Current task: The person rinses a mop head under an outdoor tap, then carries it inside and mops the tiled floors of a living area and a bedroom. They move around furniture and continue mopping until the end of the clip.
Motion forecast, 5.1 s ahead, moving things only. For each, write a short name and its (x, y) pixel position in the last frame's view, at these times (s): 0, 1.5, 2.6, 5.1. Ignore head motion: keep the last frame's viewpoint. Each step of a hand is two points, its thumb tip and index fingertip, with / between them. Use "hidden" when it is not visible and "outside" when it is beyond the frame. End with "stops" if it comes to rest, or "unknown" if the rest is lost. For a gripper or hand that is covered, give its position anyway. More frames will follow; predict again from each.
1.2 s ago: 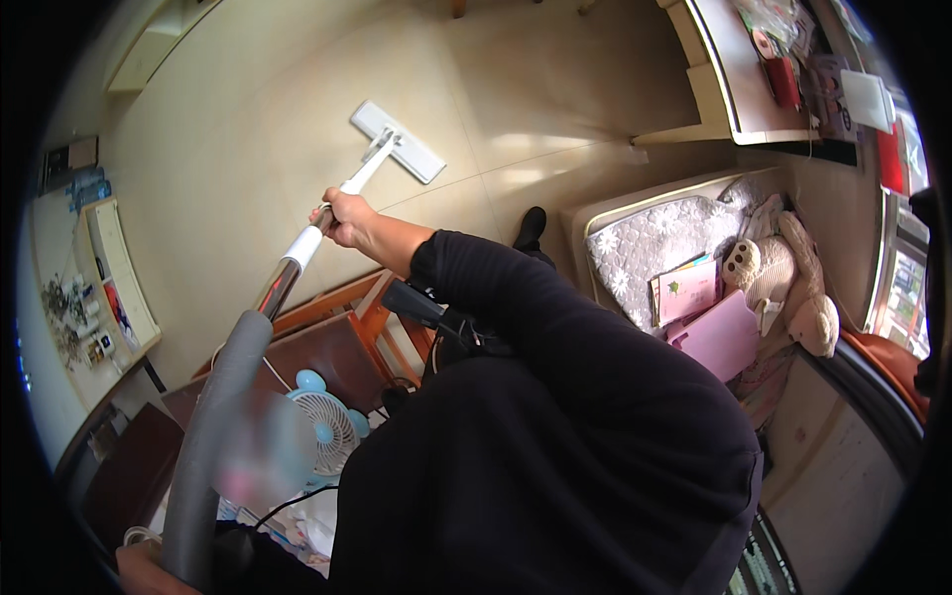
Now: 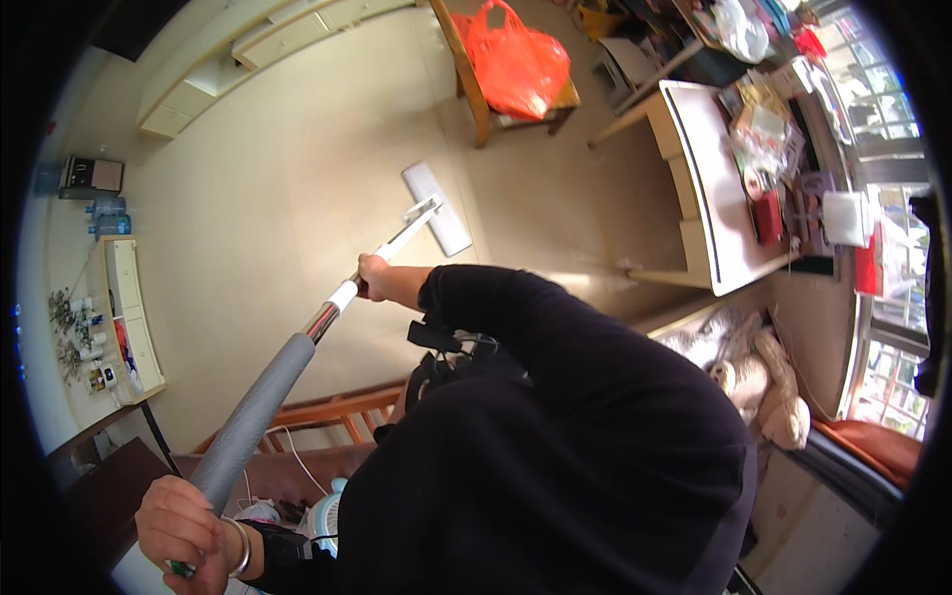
flat mop with grey grip: (342, 296) outside (231, 85) hidden
wooden chair with red plastic bag: (503, 77) (503, 77) (514, 109) (576, 218)
right hand: (360, 259)/(358, 268) (454, 57)/(450, 60) (508, 126)/(508, 134) (586, 190)/(600, 203)

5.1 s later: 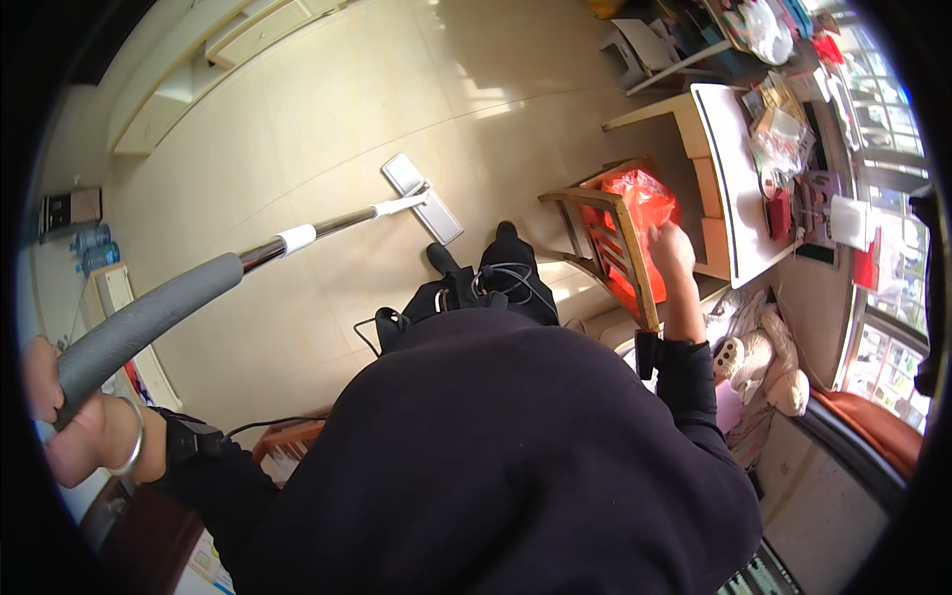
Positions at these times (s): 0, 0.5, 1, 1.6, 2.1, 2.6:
flat mop with grey grip: hidden (338, 303) (310, 201) (453, 9) (264, 140) (216, 107)
right hand: (649, 227)/(659, 236) (370, 219)/(374, 235) (389, 154)/(384, 165) (501, 43)/(497, 45) (297, 156)/(300, 165) (235, 163)/(239, 166)

